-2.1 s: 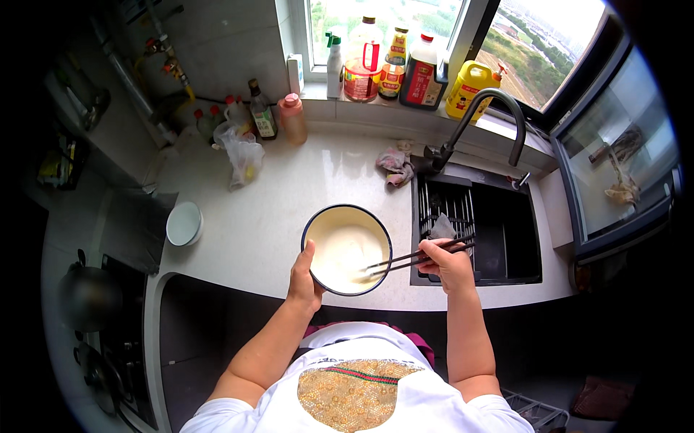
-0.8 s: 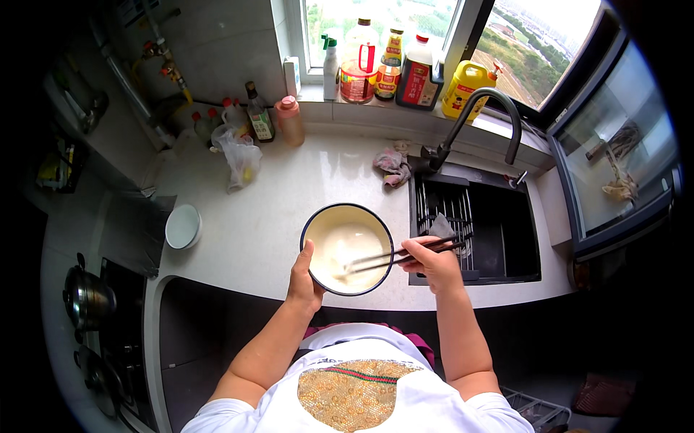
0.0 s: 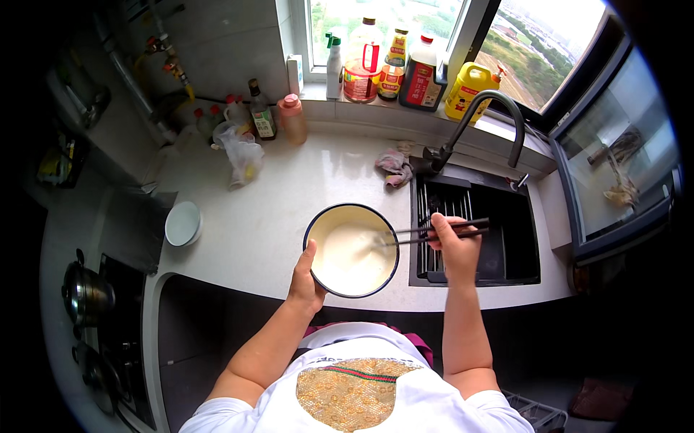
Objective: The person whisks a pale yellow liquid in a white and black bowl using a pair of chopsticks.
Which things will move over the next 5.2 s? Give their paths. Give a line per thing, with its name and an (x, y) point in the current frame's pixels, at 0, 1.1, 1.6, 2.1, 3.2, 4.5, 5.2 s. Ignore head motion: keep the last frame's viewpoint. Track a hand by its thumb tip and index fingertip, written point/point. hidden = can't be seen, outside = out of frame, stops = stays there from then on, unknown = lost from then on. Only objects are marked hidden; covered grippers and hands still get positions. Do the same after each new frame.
pair of dark chopsticks: (433, 233) (405, 250) (418, 246) (407, 248) (407, 256) (401, 272) (408, 284)
right hand: (437, 215)/(435, 223) (406, 240)/(404, 241) (424, 228)/(423, 233) (407, 239)/(406, 239) (416, 239)/(417, 243) (389, 270)/(392, 265) (392, 282)/(395, 277)

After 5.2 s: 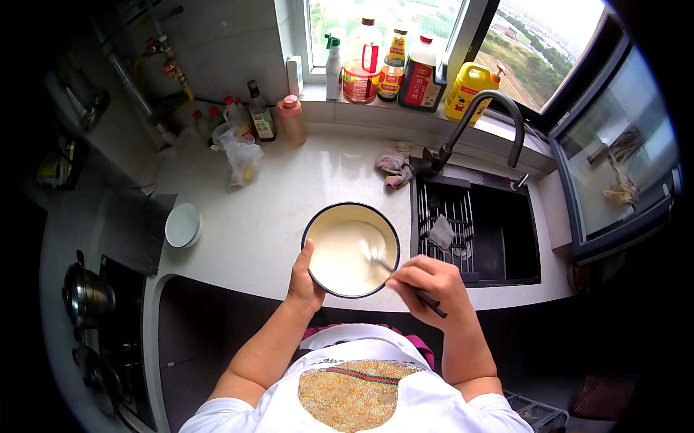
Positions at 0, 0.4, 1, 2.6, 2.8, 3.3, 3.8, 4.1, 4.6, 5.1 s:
pair of dark chopsticks: (408, 285) (405, 284) (431, 246) (426, 247) (402, 255) (419, 246) (418, 254) (405, 258) (408, 255) (418, 248)
right hand: (391, 283)/(394, 278) (385, 281)/(391, 278) (430, 233)/(429, 235) (432, 229)/(431, 233) (407, 242)/(405, 243) (424, 233)/(421, 238) (424, 240)/(421, 244) (418, 243)/(414, 248) (423, 240)/(419, 244) (428, 236)/(425, 240)

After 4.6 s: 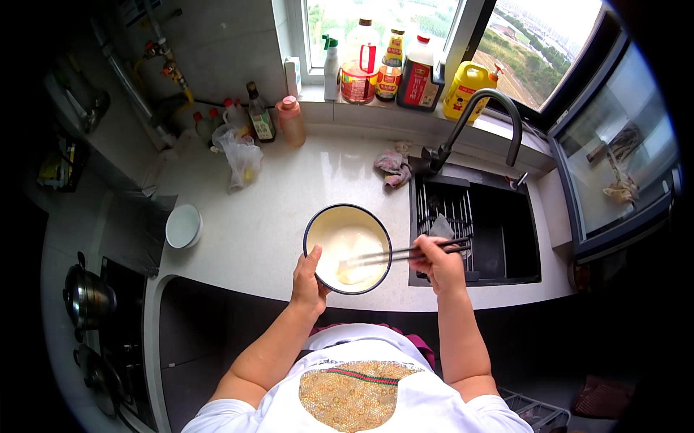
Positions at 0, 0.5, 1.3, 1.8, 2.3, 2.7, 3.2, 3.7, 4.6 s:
white bowl with black rim: (347, 249) (348, 249) (354, 252) (352, 254) (369, 255) (374, 255) (361, 250) (373, 252) (363, 253)
pair of dark chopsticks: (407, 254) (416, 248) (423, 253) (424, 258) (420, 254) (420, 261) (438, 255) (433, 244) (432, 260)
left hand: (317, 245)/(327, 244) (316, 246)/(328, 243) (322, 248)/(332, 246) (319, 250)/(335, 245) (336, 249)/(351, 246) (341, 249)/(355, 247) (330, 244)/(345, 242) (339, 243)/(354, 241) (332, 244)/(347, 241)
right hand: (421, 240)/(418, 244) (427, 236)/(424, 240) (429, 242)/(426, 243) (433, 241)/(430, 245) (424, 245)/(421, 245) (425, 250)/(422, 252) (449, 239)/(446, 243) (439, 234)/(436, 236) (435, 248)/(434, 251)

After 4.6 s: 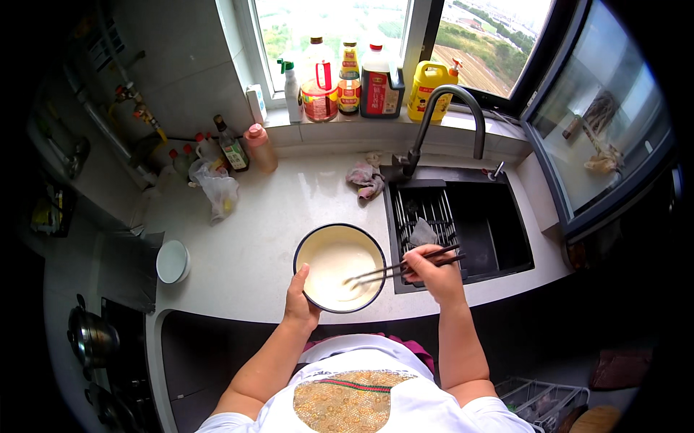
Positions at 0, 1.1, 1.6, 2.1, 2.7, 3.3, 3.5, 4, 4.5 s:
pair of dark chopsticks: (407, 267) (398, 274) (417, 260) (406, 259) (414, 259) (379, 281) (383, 279) (384, 275) (395, 267)
left hand: (307, 264)/(323, 259) (305, 264)/(322, 258) (307, 264)/(323, 260) (312, 266)/(328, 262) (304, 266)/(321, 261) (293, 262)/(326, 256) (289, 259)/(323, 254) (297, 259)/(324, 259) (296, 260)/(319, 259)
right hand: (409, 254)/(408, 258) (402, 254)/(400, 260) (427, 241)/(422, 248) (406, 247)/(404, 252) (425, 241)/(421, 247) (382, 270)/(383, 272) (384, 275)/(386, 276) (393, 256)/(392, 262) (406, 247)/(404, 255)

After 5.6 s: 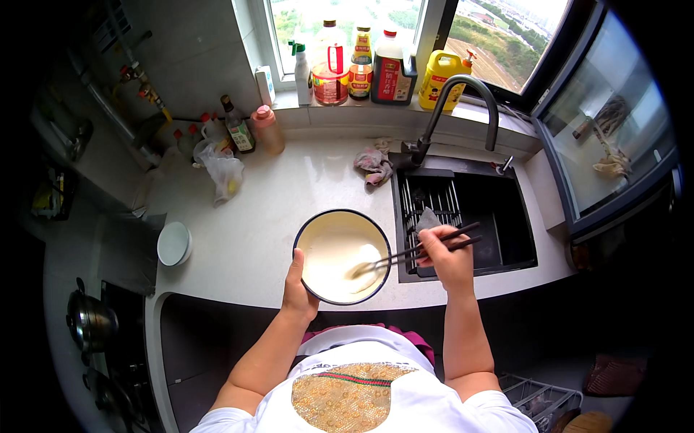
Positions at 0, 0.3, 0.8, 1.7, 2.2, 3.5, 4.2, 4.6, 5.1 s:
pair of dark chopsticks: (418, 252) (405, 265) (424, 251) (405, 256) (409, 260) (427, 244) (419, 255) (417, 254) (423, 238)
right hand: (418, 235)/(417, 240) (404, 248)/(406, 253) (425, 234)/(425, 238) (400, 247)/(399, 241) (407, 246)/(405, 240) (422, 230)/(423, 236) (424, 238)/(423, 242) (422, 235)/(422, 240) (421, 226)/(419, 229)

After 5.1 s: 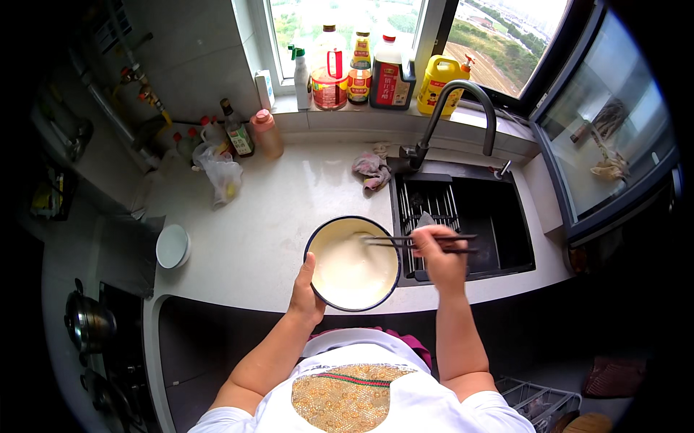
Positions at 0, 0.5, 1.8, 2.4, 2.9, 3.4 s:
pair of dark chopsticks: (421, 242) (396, 266) (388, 269) (399, 266) (396, 276) (402, 274)
right hand: (419, 230)/(417, 233) (399, 249)/(398, 252) (387, 265)/(389, 266) (394, 261)/(396, 260) (396, 264)/(396, 267) (400, 260)/(400, 262)

